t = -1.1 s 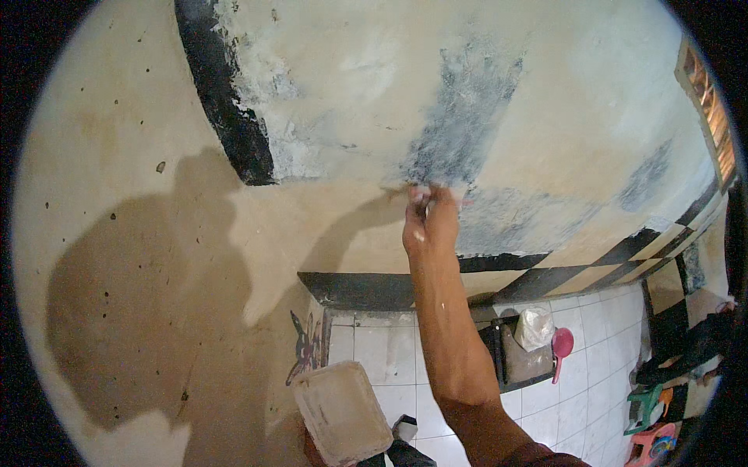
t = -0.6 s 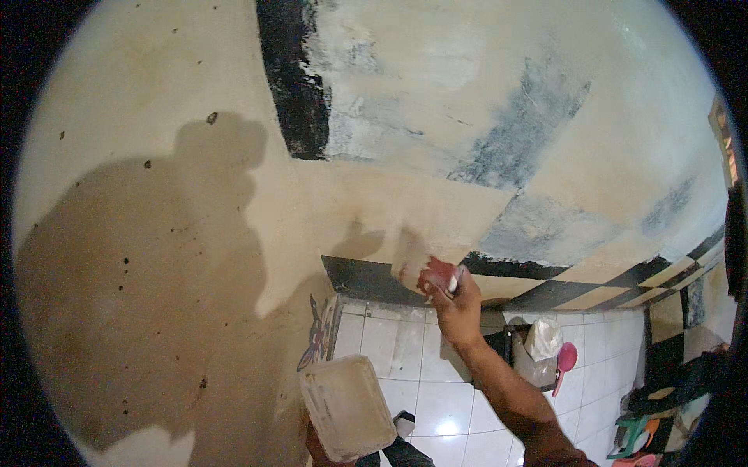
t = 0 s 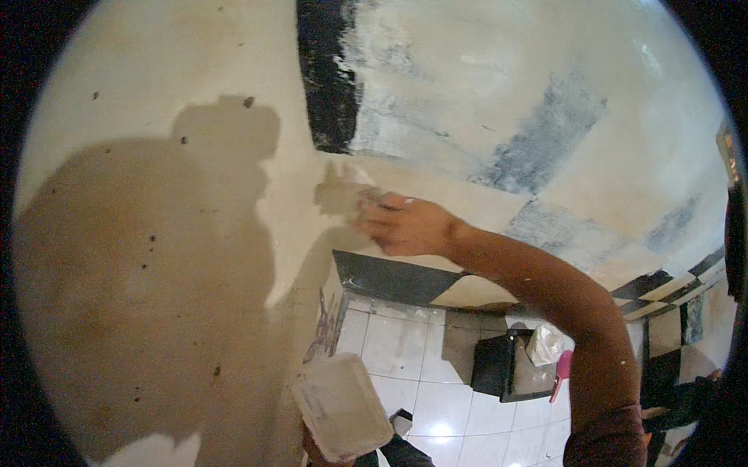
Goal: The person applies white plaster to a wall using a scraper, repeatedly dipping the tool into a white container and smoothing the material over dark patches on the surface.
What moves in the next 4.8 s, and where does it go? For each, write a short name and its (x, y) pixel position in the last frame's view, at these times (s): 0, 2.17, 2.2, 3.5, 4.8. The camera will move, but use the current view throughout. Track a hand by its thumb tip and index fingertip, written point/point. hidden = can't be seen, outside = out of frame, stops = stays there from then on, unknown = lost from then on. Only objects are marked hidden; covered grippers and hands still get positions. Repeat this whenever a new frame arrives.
red plaster scraper: (356, 195) (523, 256) (509, 248) (429, 185) (560, 181)
white rectangular plastic container: (341, 406) (347, 409) (350, 408) hidden (353, 386)
left hand: (337, 429)/(323, 398) (365, 433)/(339, 406) (367, 432)/(340, 405) unknown
right hand: (386, 241)/(379, 232) (532, 287)/(523, 266) (521, 286)/(512, 265) (443, 212)/(424, 193) (559, 227)/(557, 198)

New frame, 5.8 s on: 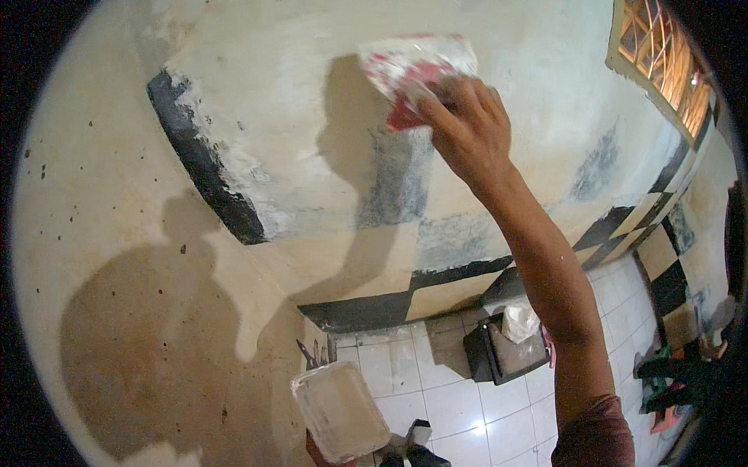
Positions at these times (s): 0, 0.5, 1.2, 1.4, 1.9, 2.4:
red plaster scraper: (415, 74) (398, 240) (403, 215) (383, 119) (414, 188) (390, 247)
right hand: (419, 113)/(410, 94) (400, 272)/(393, 254) (409, 243)/(405, 223) (383, 149)/(381, 127) (426, 221)/(418, 213) (392, 275)/(387, 263)

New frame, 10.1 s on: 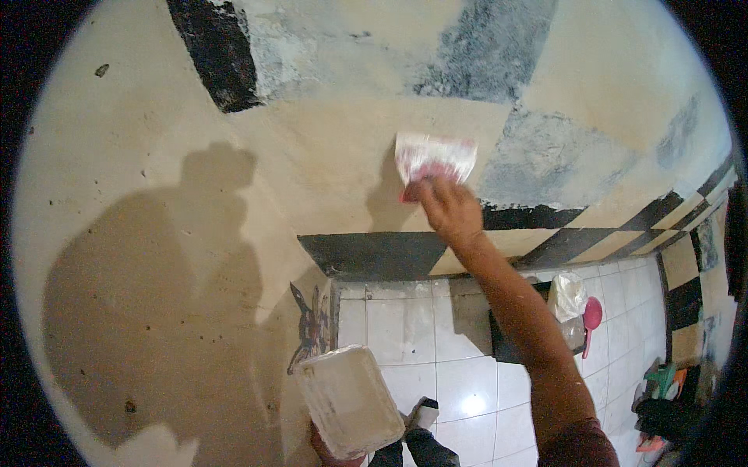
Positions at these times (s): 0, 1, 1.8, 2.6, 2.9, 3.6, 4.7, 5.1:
red plaster scraper: (434, 163) (471, 345) (607, 361) (655, 459) hidden hidden hidden hidden
white rectangular plastic container: hidden (360, 377) (435, 407) (522, 421) (573, 455) (632, 464) (659, 451) (649, 436)
right hand: (431, 205)/(427, 189) (464, 363)/(469, 364) (617, 382)/(616, 362) unknown

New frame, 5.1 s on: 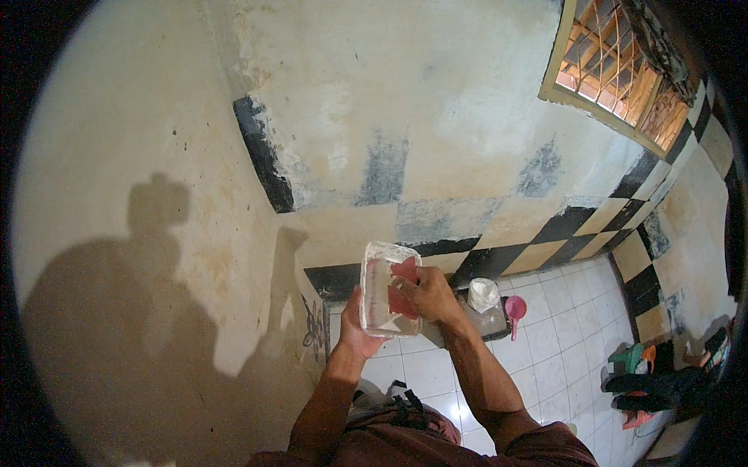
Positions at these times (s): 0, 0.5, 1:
red plaster scraper: (389, 290) (393, 279) (414, 270)
right hand: (398, 284)/(396, 283) (407, 271)/(401, 270) (437, 265)/(429, 272)

